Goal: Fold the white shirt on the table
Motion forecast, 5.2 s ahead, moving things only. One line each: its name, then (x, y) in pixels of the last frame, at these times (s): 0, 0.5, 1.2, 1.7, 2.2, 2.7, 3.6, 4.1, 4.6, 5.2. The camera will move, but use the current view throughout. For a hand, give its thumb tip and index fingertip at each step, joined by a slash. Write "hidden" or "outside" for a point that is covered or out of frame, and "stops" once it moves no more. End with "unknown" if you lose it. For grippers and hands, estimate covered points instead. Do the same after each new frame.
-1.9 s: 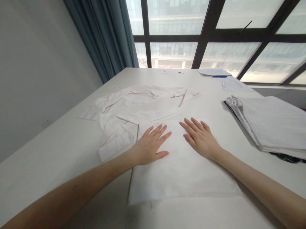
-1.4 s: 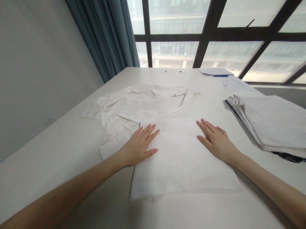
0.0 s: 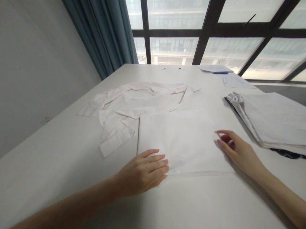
left hand: (164, 174)/(171, 172) (144, 138)/(147, 129) (143, 136)/(146, 128) (144, 139)/(150, 132) (159, 189)/(165, 169) (155, 177)/(150, 180) (157, 177)/(172, 178) (142, 133)/(141, 122) (144, 137)/(146, 125) (143, 135)/(146, 122)
right hand: (218, 140)/(217, 134) (219, 140)/(217, 134) (218, 142)/(221, 144) (218, 145)/(219, 144) (218, 152)/(221, 154) (220, 159)/(227, 161) (205, 180)/(207, 177) (210, 175)/(210, 179) (210, 178)/(211, 183) (206, 182)/(207, 183)

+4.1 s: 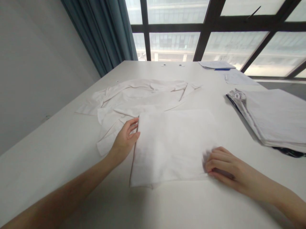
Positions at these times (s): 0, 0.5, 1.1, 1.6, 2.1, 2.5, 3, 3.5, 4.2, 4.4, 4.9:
left hand: (141, 131)/(140, 120) (143, 135)/(146, 123) (142, 133)/(146, 120) (145, 136)/(148, 123) (145, 136)/(150, 127) (145, 136)/(150, 127) (159, 163)/(170, 158) (159, 188)/(177, 181) (158, 188)/(174, 184) (157, 187)/(173, 185) (159, 184)/(164, 181)
right hand: (210, 174)/(210, 178) (210, 178)/(211, 182) (206, 182)/(207, 183) (214, 167)/(213, 168) (216, 167)/(216, 170) (217, 171)/(217, 174) (208, 163)/(209, 164) (206, 164)/(197, 153) (221, 138)/(218, 131) (221, 139)/(218, 132) (218, 143)/(216, 137)

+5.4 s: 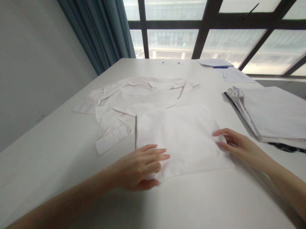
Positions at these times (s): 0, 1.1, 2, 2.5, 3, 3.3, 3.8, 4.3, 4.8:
folded white shirt: (177, 139) (176, 139) (177, 146) (180, 149) (189, 148) (190, 148) (189, 137) (179, 125) (179, 125)
left hand: (159, 183)/(158, 176) (162, 188)/(175, 172) (155, 154)/(161, 139) (151, 160)/(163, 143) (155, 186)/(175, 177) (154, 175)/(166, 149) (157, 174)/(165, 143) (160, 159)/(161, 135) (153, 152)/(163, 148)
right hand: (216, 142)/(213, 137) (219, 137)/(214, 129) (185, 166)/(175, 142) (195, 150)/(184, 131) (198, 135)/(194, 123) (198, 134)/(194, 123) (183, 189)/(174, 159) (186, 160)/(180, 148) (197, 164)/(190, 160)

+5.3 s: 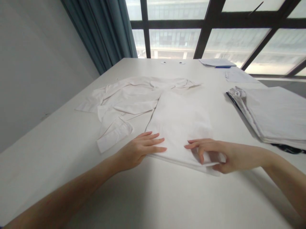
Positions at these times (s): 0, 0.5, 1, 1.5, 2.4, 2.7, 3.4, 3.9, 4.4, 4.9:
left hand: (148, 147)/(165, 150) (154, 152)/(166, 153) (145, 145)/(161, 140) (140, 145)/(164, 144) (144, 147)/(166, 146) (146, 153)/(166, 145) (156, 149)/(161, 134) stops
right hand: (216, 169)/(204, 166) (208, 162)/(206, 165) (208, 124)/(207, 118) (206, 127)/(201, 123) (201, 140)/(193, 136) (192, 165)/(182, 135) (188, 168)/(173, 149) (202, 164)/(178, 164) (215, 162)/(204, 176) (213, 167)/(220, 180)

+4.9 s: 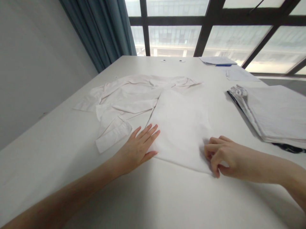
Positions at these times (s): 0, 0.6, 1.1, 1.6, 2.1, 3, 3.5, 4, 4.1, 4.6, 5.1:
folded white shirt: (179, 127) (179, 127) (179, 127) (172, 139) (179, 149) (183, 149) (182, 139) stops
left hand: (157, 151)/(160, 133) (159, 162)/(173, 157) (162, 175)/(175, 159) (154, 145)/(158, 136) (155, 153)/(160, 133) (159, 195)/(180, 176) (149, 157)/(163, 153) (150, 164)/(149, 159) (153, 170)/(150, 159) (142, 156)/(156, 153) (141, 146)/(152, 144)
right hand: (214, 168)/(221, 181) (188, 158)/(192, 161) (198, 137)/(191, 128) (194, 156)/(195, 159) (194, 158)/(190, 161) (205, 126)/(204, 116) (194, 146)/(194, 144) (190, 167)/(188, 162) (191, 166)/(188, 163) (191, 163)/(187, 161) (197, 161)/(188, 160)

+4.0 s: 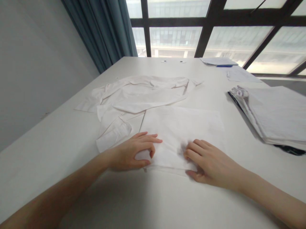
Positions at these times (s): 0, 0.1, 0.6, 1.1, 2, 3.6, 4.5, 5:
left hand: (150, 164)/(149, 160) (153, 171)/(150, 159) (142, 156)/(156, 153) (141, 147)/(152, 145) (153, 163)/(151, 160) (156, 165)/(161, 165) (154, 163)/(153, 167) (157, 168)/(162, 165)
right hand: (190, 168)/(188, 163) (191, 167)/(188, 164) (191, 164)/(187, 162) (197, 162)/(188, 160) (196, 164)/(191, 160) unknown

